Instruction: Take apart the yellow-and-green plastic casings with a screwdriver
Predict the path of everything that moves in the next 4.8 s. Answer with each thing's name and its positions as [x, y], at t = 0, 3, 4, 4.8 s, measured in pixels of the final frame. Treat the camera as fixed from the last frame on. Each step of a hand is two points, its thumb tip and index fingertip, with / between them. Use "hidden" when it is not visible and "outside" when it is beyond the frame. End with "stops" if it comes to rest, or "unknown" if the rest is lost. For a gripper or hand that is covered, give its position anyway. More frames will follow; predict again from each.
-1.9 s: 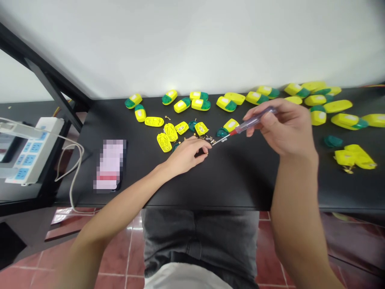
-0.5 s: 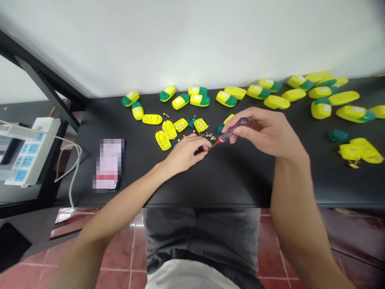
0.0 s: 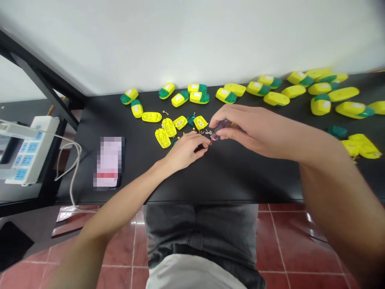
screwdriver with red and purple handle: [218, 132] [216, 139] hidden [233, 135]
left hand: [206, 149]/[207, 150] [204, 150]/[207, 151] [205, 149]/[208, 150] [203, 150]/[214, 140]
right hand: [219, 131]/[211, 136] [225, 138]/[223, 138] unknown

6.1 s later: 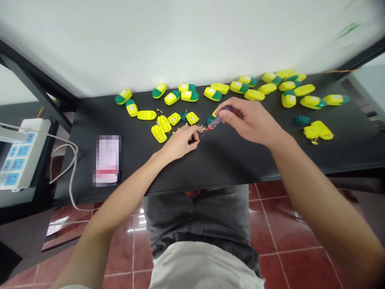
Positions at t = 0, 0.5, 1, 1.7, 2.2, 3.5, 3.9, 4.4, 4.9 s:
screwdriver with red and purple handle: [215, 123] [213, 125] [210, 124] [206, 126] [207, 128] [205, 129] [205, 129] [206, 127] [204, 130]
right hand: [216, 112]/[213, 117] [213, 117]/[212, 121] [212, 119]/[207, 124] [208, 124]/[207, 127] [214, 124]/[213, 126] [219, 124]/[208, 127] [218, 122]/[209, 124] stops

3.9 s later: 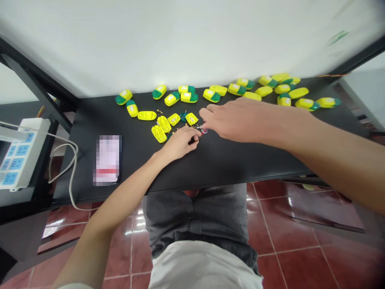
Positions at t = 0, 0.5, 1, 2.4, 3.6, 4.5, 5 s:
screwdriver with red and purple handle: [205, 129] [205, 127] [203, 130] [203, 130] [204, 130] [246, 114] [237, 120]
left hand: [197, 142]/[200, 140] [196, 141]/[200, 140] [196, 142]/[200, 140] [196, 142]/[200, 141] [196, 142]/[200, 141] [194, 137]/[198, 135] [181, 120]/[181, 116]
right hand: [217, 122]/[208, 124] [215, 125]/[207, 122] [216, 123]/[207, 123] [217, 122]/[207, 124] [214, 123]/[210, 124] [248, 116]/[248, 118] [197, 118]/[195, 119]

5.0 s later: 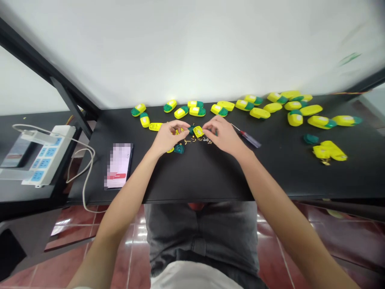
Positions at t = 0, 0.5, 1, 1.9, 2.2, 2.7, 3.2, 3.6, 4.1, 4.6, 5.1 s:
small brass pin: hidden [189, 141] [188, 145] [194, 141] [196, 138] [199, 136] [196, 138] [198, 138] [198, 139] [200, 141] [201, 142]
left hand: [189, 132]/[190, 129] [189, 131]/[189, 127] [190, 132]/[190, 129] [192, 134]/[191, 130] [193, 135]/[192, 130] [194, 135]/[192, 130] [197, 138]/[195, 134] [199, 141]/[197, 137] [197, 140]/[196, 134] [200, 145]/[199, 137] [201, 146]/[199, 138]
right hand: [205, 130]/[203, 132] [190, 143]/[189, 142] [193, 143]/[192, 144] [196, 137]/[196, 142] [195, 134]/[196, 135] [198, 134]/[198, 136] [198, 138]/[198, 140] [200, 141]/[198, 142] [200, 143]/[202, 140] [202, 147]/[203, 142] [203, 146]/[204, 144]

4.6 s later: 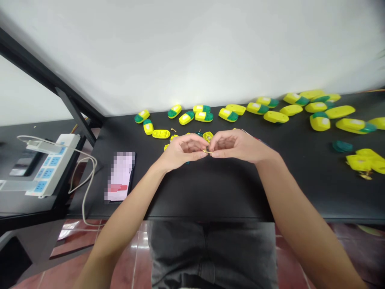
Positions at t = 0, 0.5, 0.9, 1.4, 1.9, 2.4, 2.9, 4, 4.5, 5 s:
small brass pin: [208, 153] [209, 153] [210, 152] [216, 163] [216, 164] [218, 163] [219, 161] [216, 161] [212, 162] [213, 163]
left hand: [208, 158]/[207, 147] [209, 159]/[206, 149] [209, 157]/[206, 147] [212, 165]/[213, 164] [210, 165]/[213, 165] [210, 162]/[212, 164] [210, 161]/[211, 162] [207, 160]/[208, 160] [209, 159]/[209, 162] [211, 164]/[211, 165]
right hand: [211, 160]/[212, 153] [212, 159]/[212, 156] [213, 154]/[211, 155] [217, 164]/[218, 165] [218, 164]/[219, 168] [222, 165]/[221, 167] [223, 163]/[222, 163] [220, 162]/[222, 165] [216, 162]/[217, 165] [215, 164]/[216, 166]

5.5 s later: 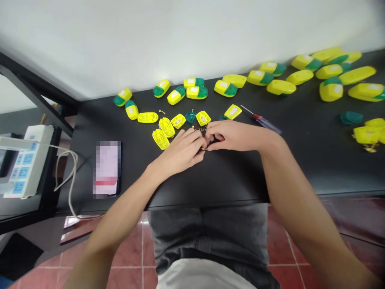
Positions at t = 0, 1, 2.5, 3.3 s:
screwdriver with red and purple handle: [262, 120] [262, 120] hidden [224, 138]

